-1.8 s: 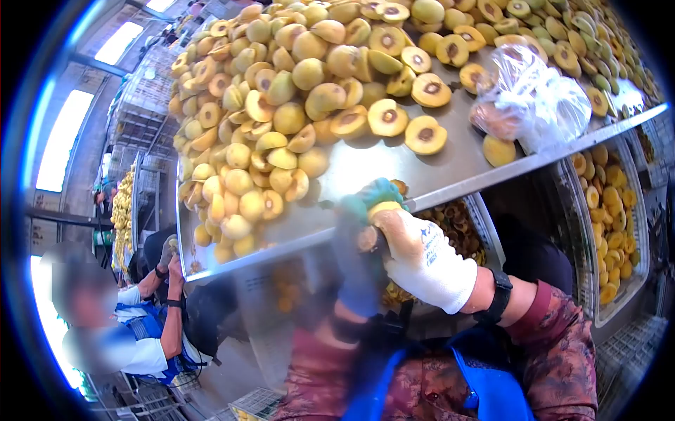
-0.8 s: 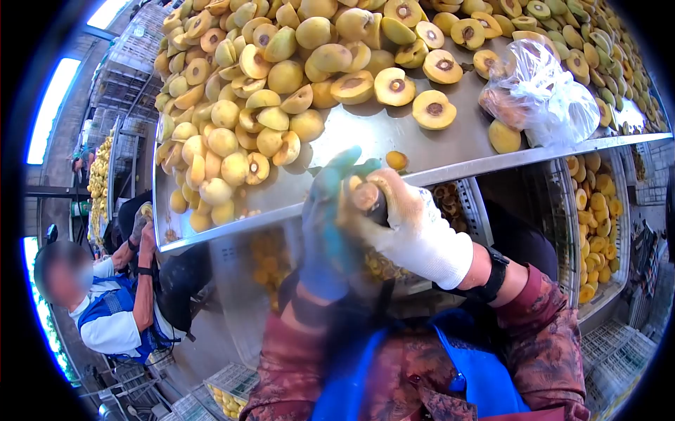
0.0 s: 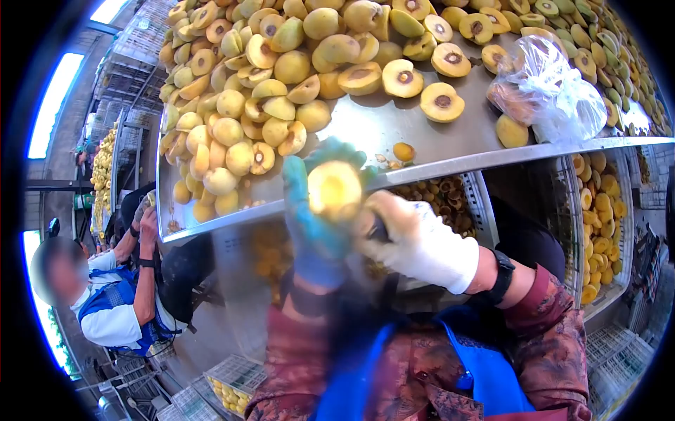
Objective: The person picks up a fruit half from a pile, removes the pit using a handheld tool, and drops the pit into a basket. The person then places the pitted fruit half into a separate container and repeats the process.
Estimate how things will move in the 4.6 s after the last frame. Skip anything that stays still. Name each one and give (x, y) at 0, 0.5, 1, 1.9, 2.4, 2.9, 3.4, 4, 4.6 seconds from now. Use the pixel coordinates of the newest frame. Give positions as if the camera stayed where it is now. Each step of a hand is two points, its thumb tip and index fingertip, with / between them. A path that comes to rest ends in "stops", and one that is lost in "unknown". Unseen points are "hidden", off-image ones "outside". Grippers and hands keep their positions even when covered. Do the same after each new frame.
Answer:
black-handled pitting tool: (373, 226) (363, 218) (371, 225) (353, 231) (368, 219) (395, 163) (386, 166) (370, 190) (368, 213)
yellow peach half: (335, 191) (370, 185) (303, 194) (339, 187) hidden hidden hidden hidden hidden
yellow peach half: (293, 138) (293, 138) (293, 138) (293, 138) (293, 138) (332, 163) (354, 170) (350, 169) (352, 186)
left hand: (283, 163)/(334, 141) (372, 180)/(373, 159) (249, 171)/(298, 141) (314, 190)/(335, 170) (290, 177)/(261, 146) (301, 171)/(316, 132) (317, 154)/(363, 143) (354, 157)/(350, 133) (354, 177)/(338, 158)
right hand: (366, 245)/(363, 216) (365, 230)/(354, 197) (371, 240)/(368, 218) (355, 237)/(344, 216) (374, 234)/(370, 213) (372, 175)/(377, 174) (365, 182)/(377, 151) (371, 203)/(378, 192) (375, 192)/(360, 222)

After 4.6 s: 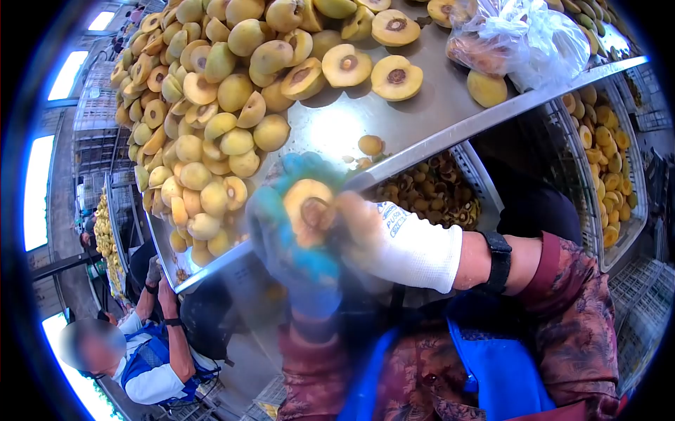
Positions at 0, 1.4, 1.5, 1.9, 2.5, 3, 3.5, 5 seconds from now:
black-handled pitting tool: (340, 232) (357, 186) (355, 191) (349, 195) (344, 219) (352, 236) (361, 245) (366, 215)
yellow peach half: (310, 210) (312, 184) (310, 191) (311, 195) (321, 204) (337, 206) (357, 220) (343, 202)
left hand: (308, 202)/(289, 184) (274, 189)/(291, 142) (283, 188)/(296, 147) (277, 188)/(298, 141) (299, 212)/(301, 176) (307, 190)/(327, 174) (344, 204)/(357, 180) (334, 193)/(329, 167)
right hand: (336, 211)/(338, 240) (359, 203)/(360, 170) (359, 209)/(354, 170) (351, 196)/(352, 197) (343, 201)/(344, 232) (351, 257)/(358, 228) (361, 271)/(363, 246) (388, 214)/(380, 202)

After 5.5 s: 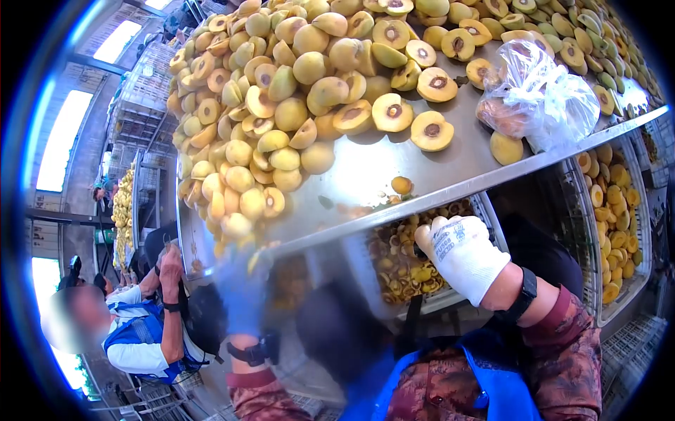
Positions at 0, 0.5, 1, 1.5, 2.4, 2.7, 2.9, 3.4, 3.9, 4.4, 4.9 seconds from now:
black-handled pitting tool: (420, 250) (413, 228) (403, 199) (376, 224) (365, 246) (376, 242) (388, 237) hidden hidden hidden (350, 253)
yellow peach half: (303, 135) (304, 129) (366, 211) (339, 213) (347, 226) (329, 218) (337, 220) (316, 235) (326, 220) (321, 225) (326, 233)
left hand: (264, 261)/(244, 246) (320, 143)/(302, 127) (352, 231)/(349, 182) (311, 199)/(331, 171) (339, 226)/(338, 194) (339, 220)/(334, 194) (347, 217)/(338, 192) (327, 228)/(308, 208) (334, 218)/(322, 194) (330, 225)/(318, 203) (312, 228)/(321, 206)
right hand: (438, 248)/(433, 241) (406, 267)/(399, 247) (372, 204)/(378, 197) (374, 241)/(379, 211) (370, 260)/(370, 239) (365, 248)/(364, 228) (363, 247)/(363, 208) (328, 264)/(319, 236) (355, 249)/(351, 210) (356, 251)/(348, 222) (345, 273)/(350, 243)

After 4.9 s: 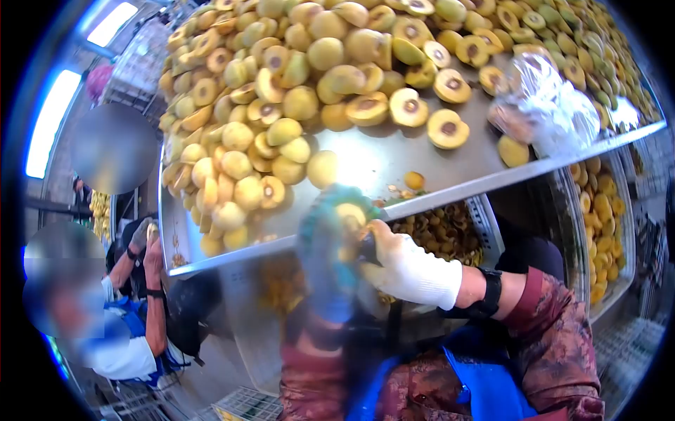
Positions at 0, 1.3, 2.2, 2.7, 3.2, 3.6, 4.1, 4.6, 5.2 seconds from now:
black-handled pitting tool: (367, 247) (373, 257) (404, 283) (405, 286) (392, 266) (403, 256) (414, 246) (424, 237) (402, 222)
yellow peach half: (350, 223) (369, 227) (377, 236) (388, 243) (393, 227) (377, 230) hidden hidden hidden
yellow peach half: (324, 169) (324, 169) (324, 169) (324, 169) (324, 169) (324, 169) (324, 169) (337, 181) (350, 191)
left hand: (338, 217)/(343, 195) (350, 214)/(350, 193) (401, 240)/(405, 221) (388, 232)/(409, 213) (368, 208)/(392, 192) (374, 202)/(374, 194) (281, 244)/(255, 218) (356, 193)/(335, 165) (305, 167)/(359, 152)
right hand: (362, 269)/(365, 236) (371, 274)/(372, 255) (388, 305)/(396, 299) (405, 309)/(408, 311) (386, 277)/(391, 271) (418, 240)/(410, 222) (443, 231)/(436, 219) (431, 258)/(428, 235) (396, 241)/(403, 213)

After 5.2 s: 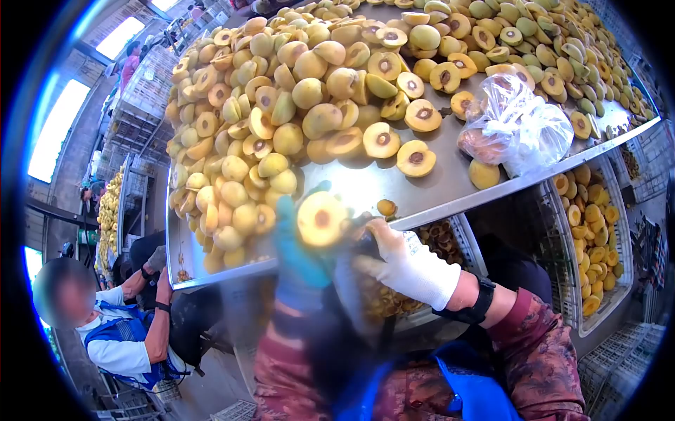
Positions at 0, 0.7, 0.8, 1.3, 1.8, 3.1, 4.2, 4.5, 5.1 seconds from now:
black-handled pitting tool: (365, 245) (365, 257) (364, 263) (380, 282) hidden (371, 248) (381, 232) (383, 222) (367, 254)
yellow peach half: (322, 219) (350, 241) (353, 244) (360, 248) (249, 269) hidden hidden hidden hidden
yellow peach half: (273, 165) (273, 165) (273, 165) (273, 165) (273, 165) (348, 237) (345, 240) (362, 240) (342, 245)
left hand: (281, 201)/(327, 187) (329, 223)/(357, 210) (336, 227)/(360, 213) (336, 223)/(372, 216) (263, 268)/(243, 250) (309, 219)/(341, 201) (310, 214)/(343, 206) (351, 228)/(359, 208) (298, 219)/(332, 210)
right hand: (359, 262)/(367, 238) (367, 254)/(373, 261) (365, 264)/(372, 264) (368, 298)/(377, 299) (416, 280)/(408, 274) (369, 246)/(373, 246) (368, 241)/(374, 219) (370, 238)/(375, 211) (364, 251)/(369, 254)

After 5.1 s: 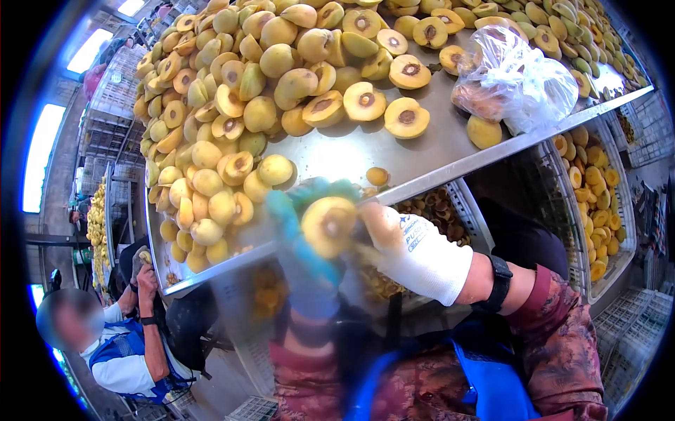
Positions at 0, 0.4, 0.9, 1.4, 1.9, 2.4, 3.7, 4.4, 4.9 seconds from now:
black-handled pitting tool: (361, 234) (358, 245) (349, 240) (357, 254) (377, 283) (383, 288) hidden (361, 229) (360, 242)
yellow peach half: (329, 225) (339, 231) (338, 212) (354, 219) (345, 231) (346, 238) hidden hidden hidden
yellow peach half: (275, 169) (275, 169) (275, 169) (275, 169) (275, 169) (275, 169) hidden (325, 218) (342, 223)
left hand: (272, 199)/(313, 185) (295, 211)/(323, 204) (305, 211)/(318, 184) (317, 208)/(339, 193) (369, 229)/(376, 216) (370, 240)/(375, 212) (288, 173)/(290, 148) (299, 198)/(318, 181) (326, 205)/(342, 190)
right hand: (356, 231)/(362, 232) (361, 254)/(357, 228) (348, 259)/(352, 232) (356, 274)/(362, 243) (363, 306)/(362, 299) (366, 314)/(376, 311) (394, 272)/(396, 246) (358, 249)/(363, 221) (363, 231)/(366, 244)

